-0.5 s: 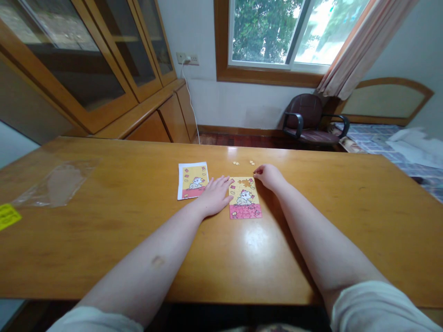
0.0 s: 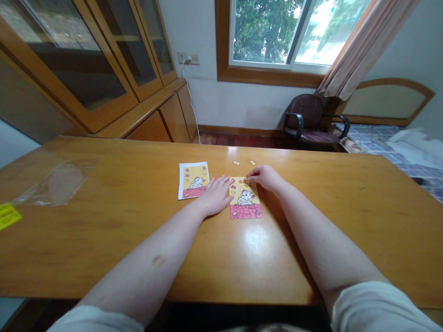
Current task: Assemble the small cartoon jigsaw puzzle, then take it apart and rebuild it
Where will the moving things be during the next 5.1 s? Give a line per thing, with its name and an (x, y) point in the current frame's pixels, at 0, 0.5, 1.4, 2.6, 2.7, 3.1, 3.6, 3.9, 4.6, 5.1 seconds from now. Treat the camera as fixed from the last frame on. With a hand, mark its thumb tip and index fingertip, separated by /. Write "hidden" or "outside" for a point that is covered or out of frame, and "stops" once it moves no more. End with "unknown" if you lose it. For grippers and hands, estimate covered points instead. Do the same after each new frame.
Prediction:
small yellow puzzle piece: (253, 162) (253, 162) (253, 162) (253, 162) (253, 162) (253, 162) (253, 162) (258, 167) (249, 181) (248, 182)
right hand: (248, 180)/(247, 178) (247, 181)/(246, 181) (249, 183)/(248, 182) (248, 182)/(246, 182) (251, 178)/(248, 179) (252, 181)/(247, 184) (252, 171)/(253, 165) (257, 169)/(260, 168) (250, 183)/(249, 182) (248, 185)/(248, 185)

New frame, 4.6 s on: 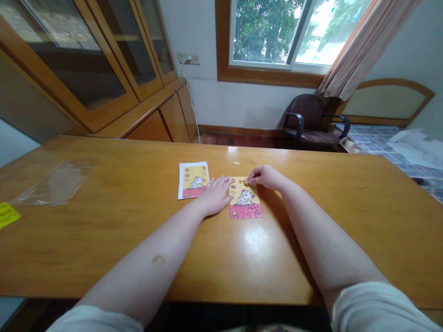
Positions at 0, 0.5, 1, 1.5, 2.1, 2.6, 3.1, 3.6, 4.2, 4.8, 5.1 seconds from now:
small yellow puzzle piece: (237, 162) (237, 162) (237, 162) (237, 162) (236, 164) (246, 170) (247, 172) (242, 180) (242, 181) (243, 181) hidden
right hand: (250, 183)/(249, 182) (248, 185)/(247, 185) (248, 183)/(251, 181) (243, 173)/(245, 163) (241, 168)/(239, 165) (248, 171)/(248, 171) (247, 175)/(247, 172) (243, 181)/(242, 181) (243, 180)/(242, 181) (246, 177)/(244, 182) (248, 177)/(248, 183)

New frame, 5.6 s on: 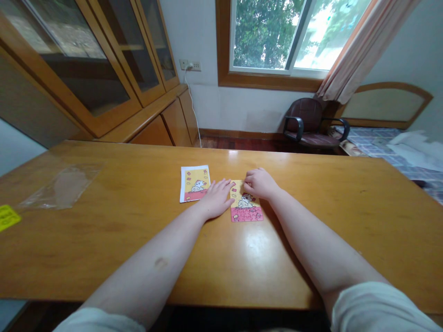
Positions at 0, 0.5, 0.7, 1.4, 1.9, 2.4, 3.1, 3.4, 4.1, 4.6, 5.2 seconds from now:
yellow and pink cartoon jigsaw puzzle: (246, 201) (246, 201) (246, 201) (246, 201) (245, 200) (244, 201) (243, 199) (243, 197) (240, 187) stops
left hand: (233, 199)/(235, 184) (234, 198)/(235, 184) (233, 199)/(235, 184) (233, 198)/(235, 184) (233, 198)/(235, 187) (233, 197)/(237, 187) (234, 196)/(236, 182) (239, 206)/(237, 184) (234, 192)/(235, 179) (244, 211)/(230, 180) (244, 210)/(227, 185)
right hand: (244, 184)/(248, 188) (245, 183)/(246, 189) (249, 180)/(248, 186) (256, 167)/(253, 167) (248, 207)/(248, 189) (246, 205)/(246, 190) (246, 204)/(246, 186) (249, 212)/(249, 186) (247, 197)/(249, 176) (244, 213)/(254, 181) (242, 211)/(251, 185)

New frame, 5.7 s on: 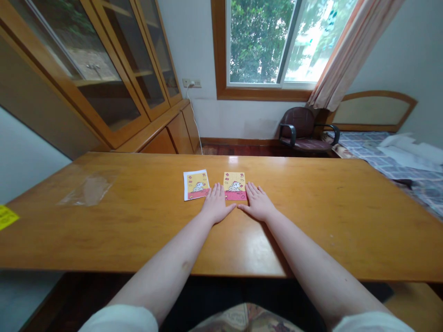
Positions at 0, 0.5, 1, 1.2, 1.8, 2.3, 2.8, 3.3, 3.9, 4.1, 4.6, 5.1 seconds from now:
yellow and pink cartoon jigsaw puzzle: (235, 187) (235, 187) (235, 186) (233, 187) (236, 188) (236, 189) (240, 198) stops
left hand: (236, 204)/(223, 186) (235, 203)/(223, 184) (229, 175)/(223, 172) (232, 179)/(223, 175) (228, 174)/(227, 171) (221, 172)/(223, 168) (236, 185)/(236, 176) (237, 182)/(239, 182) (233, 180)/(236, 177) (235, 180)/(236, 176) (240, 188)/(239, 183) (237, 182)/(237, 182)

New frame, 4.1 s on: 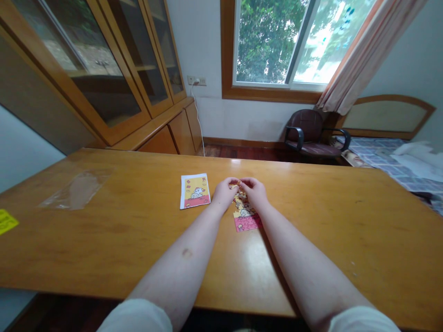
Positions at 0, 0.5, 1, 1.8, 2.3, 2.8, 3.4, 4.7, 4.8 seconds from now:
left hand: (238, 187)/(239, 182) (243, 196)/(242, 190) (240, 189)/(240, 189) (236, 188)/(239, 186) (239, 189)/(240, 187) (239, 188)/(240, 185) (239, 185)/(241, 183) (255, 214)/(249, 201) (254, 215)/(248, 201)
right hand: (239, 183)/(239, 182) (250, 183)/(247, 182) (244, 187)/(240, 186) (250, 191)/(249, 190) (243, 191)/(243, 184) (244, 185)/(246, 181) (244, 183)/(247, 180) (252, 178)/(250, 179) (252, 178)/(250, 179)

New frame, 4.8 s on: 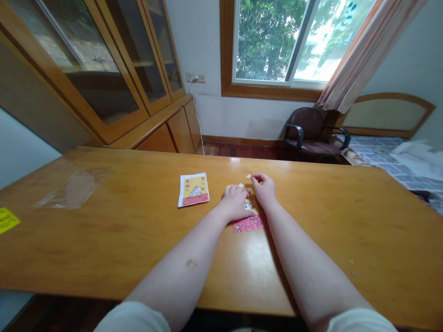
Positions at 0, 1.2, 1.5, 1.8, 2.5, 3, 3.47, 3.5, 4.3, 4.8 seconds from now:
yellow and pink cartoon jigsaw puzzle: (248, 211) (244, 198) (243, 197) (241, 198) (240, 196) (241, 197) (242, 197) (242, 197) (242, 196) (236, 198)
left hand: (255, 215)/(249, 200) (245, 189)/(245, 181) (243, 189)/(246, 188) (240, 186)/(242, 185) (238, 184)/(241, 184) (238, 185)/(241, 183) (240, 186)/(241, 181) (239, 186)/(240, 180) (240, 186)/(240, 187) (229, 181)/(233, 179)
right hand: (252, 177)/(251, 178) (246, 179)/(246, 180) (247, 178)/(247, 180) (241, 185)/(242, 184) (239, 189)/(240, 184) (243, 184)/(242, 184) (243, 183)/(242, 183) (242, 183)/(242, 183) (244, 182)/(243, 186) (232, 211)/(231, 191)

